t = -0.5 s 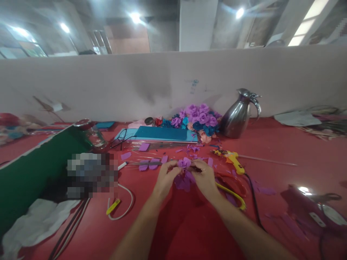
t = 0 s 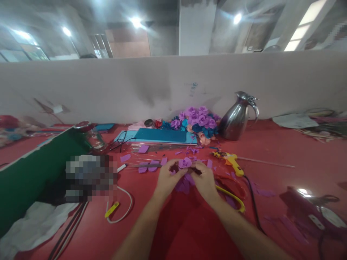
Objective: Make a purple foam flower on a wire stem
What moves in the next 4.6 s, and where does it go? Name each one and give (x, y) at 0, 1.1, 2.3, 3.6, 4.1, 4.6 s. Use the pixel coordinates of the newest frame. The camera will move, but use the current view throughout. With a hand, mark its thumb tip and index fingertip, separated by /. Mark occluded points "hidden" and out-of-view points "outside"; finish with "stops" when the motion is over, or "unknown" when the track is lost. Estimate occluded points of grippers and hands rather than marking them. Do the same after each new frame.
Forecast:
purple foam flower on wire stem: (185, 164) (179, 161) (172, 159) (161, 152) (166, 156) (166, 156)
left hand: (187, 170)/(186, 165) (183, 167)/(184, 165) (176, 162)/(174, 160) (172, 160)/(169, 158) (180, 166)/(180, 163) (179, 164)/(179, 164)
right hand: (188, 168)/(184, 167) (184, 170)/(179, 169) (238, 166)/(238, 165) (185, 169)/(184, 171) (183, 168)/(183, 168) (185, 164)/(185, 168)

